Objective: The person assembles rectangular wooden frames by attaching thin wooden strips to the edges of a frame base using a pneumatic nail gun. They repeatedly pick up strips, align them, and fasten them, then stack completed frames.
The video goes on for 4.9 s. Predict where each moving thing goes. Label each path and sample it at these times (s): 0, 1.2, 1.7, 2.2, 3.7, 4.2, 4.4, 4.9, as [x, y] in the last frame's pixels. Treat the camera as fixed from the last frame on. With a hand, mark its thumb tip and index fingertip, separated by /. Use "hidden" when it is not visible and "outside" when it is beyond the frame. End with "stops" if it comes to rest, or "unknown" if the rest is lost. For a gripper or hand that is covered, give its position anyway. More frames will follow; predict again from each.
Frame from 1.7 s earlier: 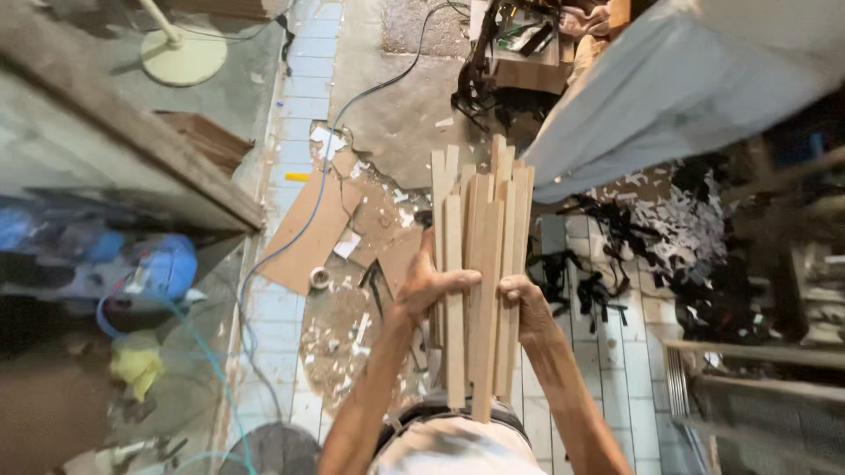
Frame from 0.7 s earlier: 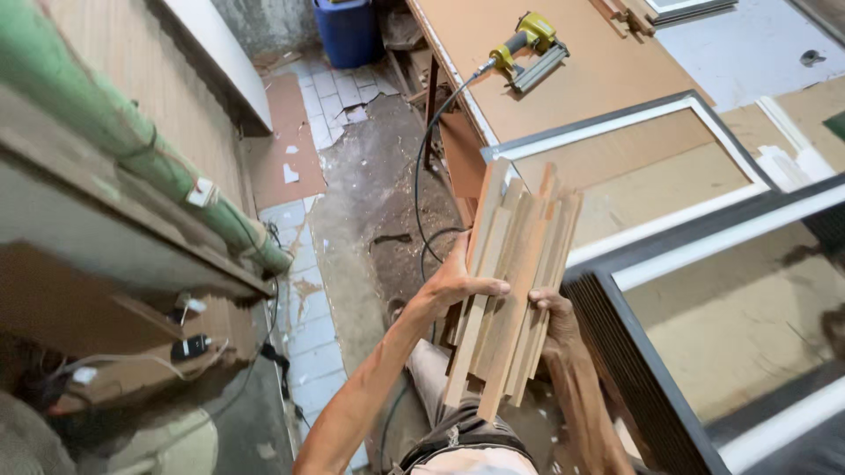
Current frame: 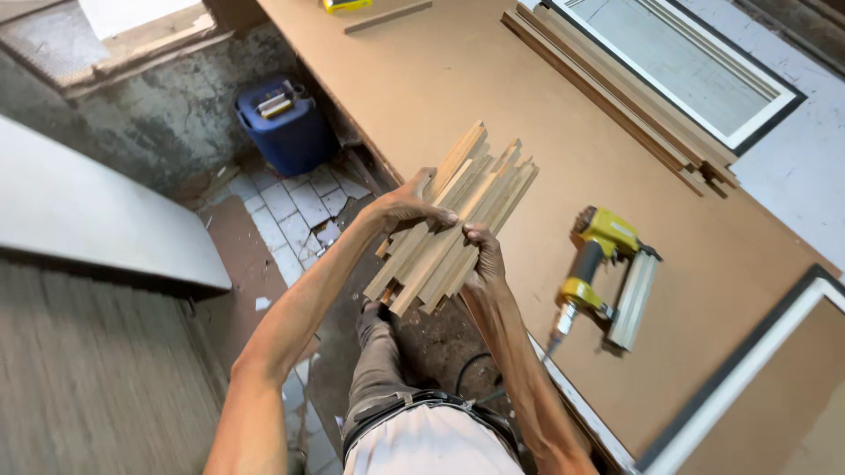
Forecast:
bundle of short wooden strips: [452, 222] [395, 80] [390, 65] stops
yellow pneumatic nail gun: [607, 270] [607, 270] [607, 270] [636, 349] [631, 391] [640, 392] [665, 408] [658, 364]
black and white glazed frame: [772, 396] [772, 396] outside outside [484, 182] [510, 196] [499, 200] [487, 168]
left hand: [452, 220]/[437, 172] [397, 133]/[409, 85] [478, 167]/[493, 127] [580, 338]/[627, 305] [368, 144]/[368, 146] [417, 125]/[419, 95] [419, 122]/[421, 96] [586, 126]/[604, 114]
right hand: [468, 231]/[467, 224] [584, 293]/[606, 293] outside outside [547, 363]/[564, 369] [662, 419]/[636, 424] [687, 446]/[668, 451] [640, 390]/[679, 410]

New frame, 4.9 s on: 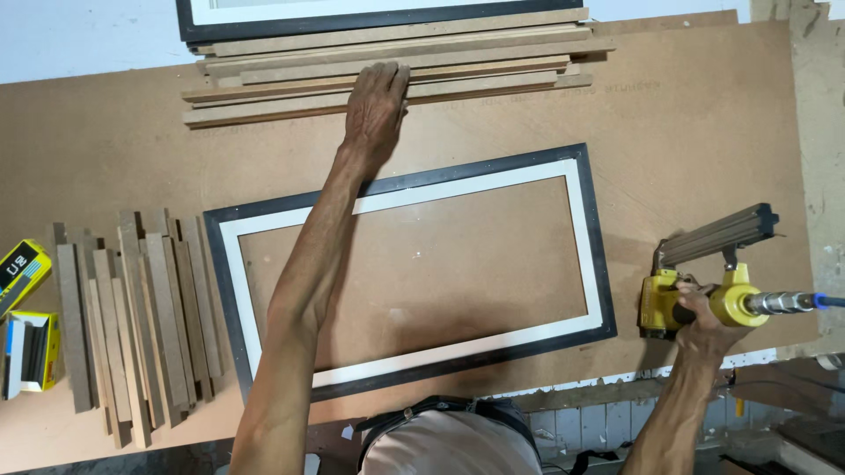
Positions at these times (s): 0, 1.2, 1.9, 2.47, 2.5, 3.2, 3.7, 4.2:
yellow pneumatic nail gun: [700, 281] [704, 290] [608, 237] [580, 211] [579, 211] [505, 227] [479, 226] [410, 243]
long thin wooden strip: [383, 87] [394, 199] [387, 199] [382, 205] [382, 206] [386, 203] [385, 201] [389, 192]
left hand: [396, 102]/[399, 74] [410, 200]/[417, 183] [451, 191]/[452, 181] [455, 194]/[458, 187] [455, 194]/[458, 187] [440, 193]/[445, 187] [416, 197]/[419, 192] [348, 203]/[353, 194]
right hand: [692, 292]/[732, 281] [692, 299]/[717, 284] [611, 258]/[621, 253] [584, 229]/[590, 221] [584, 229]/[591, 222] [515, 249]/[524, 241] [491, 249]/[500, 238] [425, 257]/[433, 248]

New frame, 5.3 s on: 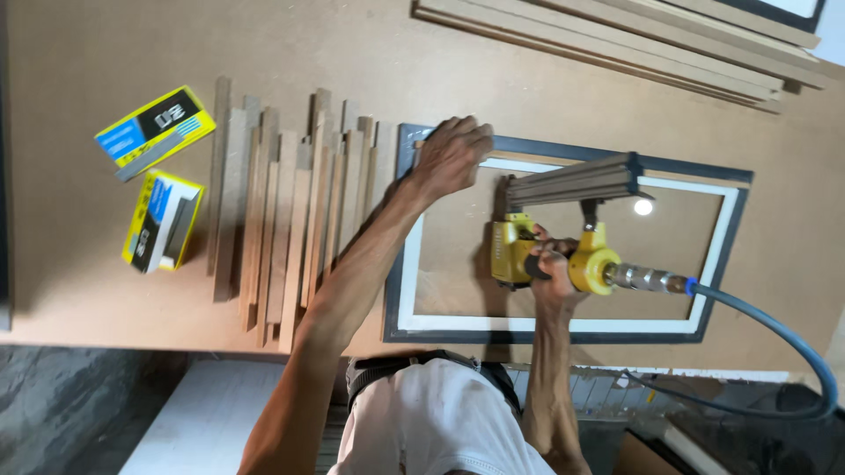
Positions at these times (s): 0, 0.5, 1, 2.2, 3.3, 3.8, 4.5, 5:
yellow pneumatic nail gun: [561, 235] [587, 237] [549, 214] [566, 211] [495, 155] [496, 150] [472, 234] [480, 232]
short thin wooden strip: hidden [353, 206] [331, 198] [396, 208] [406, 211] [406, 213] [399, 232] [401, 223]
left hand: [474, 149]/[487, 146] [348, 211]/[339, 197] [316, 208]/[306, 193] [395, 212]/[388, 198] [409, 218]/[401, 204] [409, 213]/[402, 202] [399, 265]/[389, 258] [398, 266]/[387, 257]
right hand: [549, 253]/[568, 243] [583, 252]/[595, 245] [545, 226]/[556, 223] [571, 229]/[576, 223] [518, 177]/[519, 169] [528, 175]/[526, 170] [498, 255]/[500, 255] [508, 255]/[505, 252]

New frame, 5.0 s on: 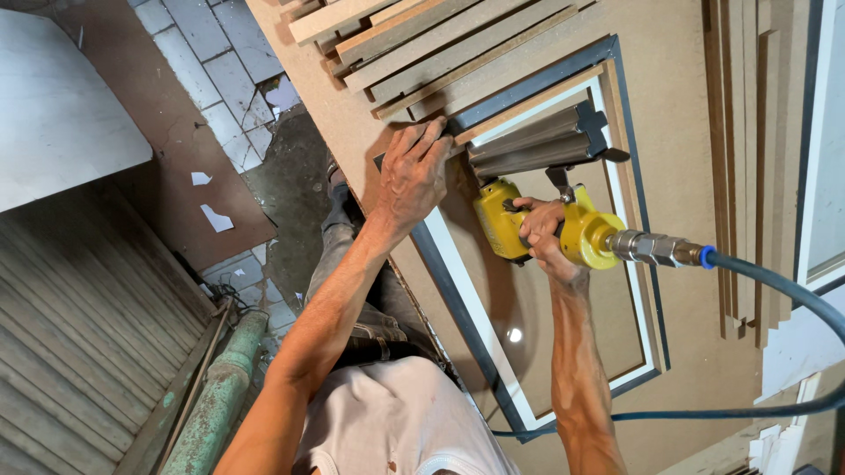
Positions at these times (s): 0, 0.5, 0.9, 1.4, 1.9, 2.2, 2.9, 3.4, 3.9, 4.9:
yellow pneumatic nail gun: [544, 198] [595, 409] outside outside outside outside outside outside outside [590, 474]
black and white glazed frame: [535, 251] [539, 242] [676, 234] [748, 474] [556, 319] stops
long thin wooden strip: [632, 224] [632, 224] [742, 306] outside [449, 351] stops
short thin wooden strip: [499, 119] [496, 107] [630, 301] outside [604, 418] stops
long thin wooden strip: hidden hidden hidden hidden [713, 198] [705, 195] [648, 231] [592, 248] [593, 261] [586, 240]
left hand: [433, 154]/[439, 136] [439, 121]/[449, 77] [734, 74]/outside [787, 469]/[783, 469] [673, 299]/[690, 305] [700, 195]/[721, 208] [649, 238]/[661, 240] [581, 259]/[602, 267] [586, 272]/[603, 278] [604, 291]/[609, 290]
right hand: [537, 240]/[546, 233] [576, 415]/[596, 418] outside outside outside outside outside outside outside outside

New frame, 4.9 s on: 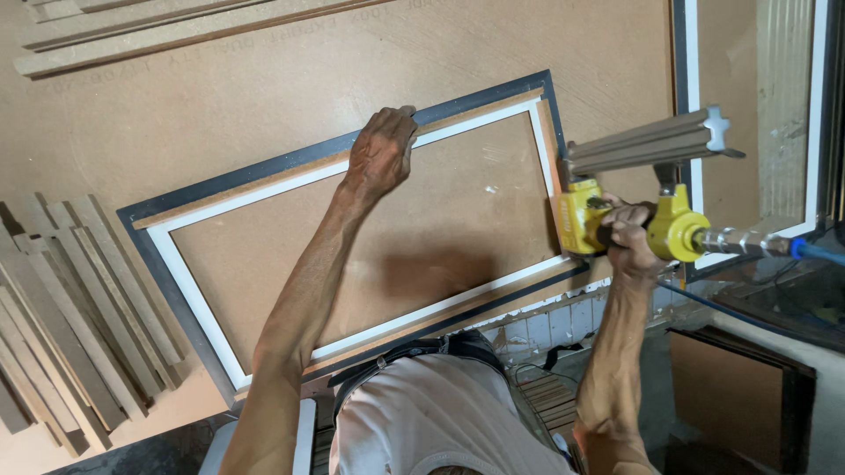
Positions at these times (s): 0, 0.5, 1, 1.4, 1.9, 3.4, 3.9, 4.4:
yellow pneumatic nail gun: [627, 198] [557, 153] [561, 155] [485, 177] [463, 176] [329, 224] [423, 217] [381, 197]
long thin wooden strip: [341, 157] [334, 164] [334, 164] [330, 161] [332, 159] [324, 159] [362, 146] [345, 138]
short thin wooden strip: hidden hidden hidden hidden hidden hidden [213, 245] [137, 251]
left hand: [410, 135]/[411, 126] [418, 137]/[420, 129] [417, 137]/[418, 130] [401, 136]/[406, 130] [377, 142]/[382, 139] [262, 182]/[273, 181] [298, 144]/[308, 131] [151, 273]/[136, 269]
right hand: [624, 223]/[630, 229] [553, 176]/[562, 169] [559, 184]/[566, 185] [485, 207]/[492, 201] [464, 204]/[470, 200] [335, 252]/[343, 236] [428, 230]/[438, 212] [393, 211]/[394, 202]

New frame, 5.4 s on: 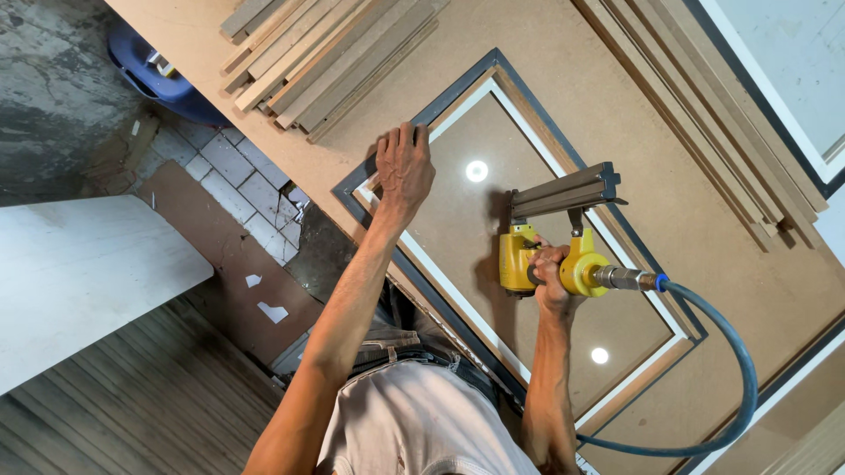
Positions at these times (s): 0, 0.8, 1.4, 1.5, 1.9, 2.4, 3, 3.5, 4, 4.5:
yellow pneumatic nail gun: [554, 240] [570, 214] [537, 134] [535, 134] [538, 152] [481, 186] [480, 185] [547, 254] [592, 281] [558, 226]
short thin wooden strip: [433, 128] [439, 137] [440, 145] [440, 146] [445, 144] [439, 138] [440, 136] [428, 135] [421, 122] [421, 122]
left hand: [415, 149]/[419, 129] [423, 152]/[425, 137] [426, 161]/[427, 147] [426, 161]/[427, 148] [433, 170]/[431, 145] [400, 186]/[396, 169] [397, 185]/[399, 171] [397, 173]/[391, 160] [541, 217]/[518, 240] [500, 140]/[483, 166]
right hand: [544, 260]/[555, 255] [565, 243]/[574, 228] [539, 167]/[545, 159] [542, 167]/[549, 155] [551, 190]/[554, 180] [491, 219]/[495, 210] [489, 219]/[492, 210] [540, 288]/[551, 279] [550, 302]/[567, 301] [515, 242]/[534, 243]

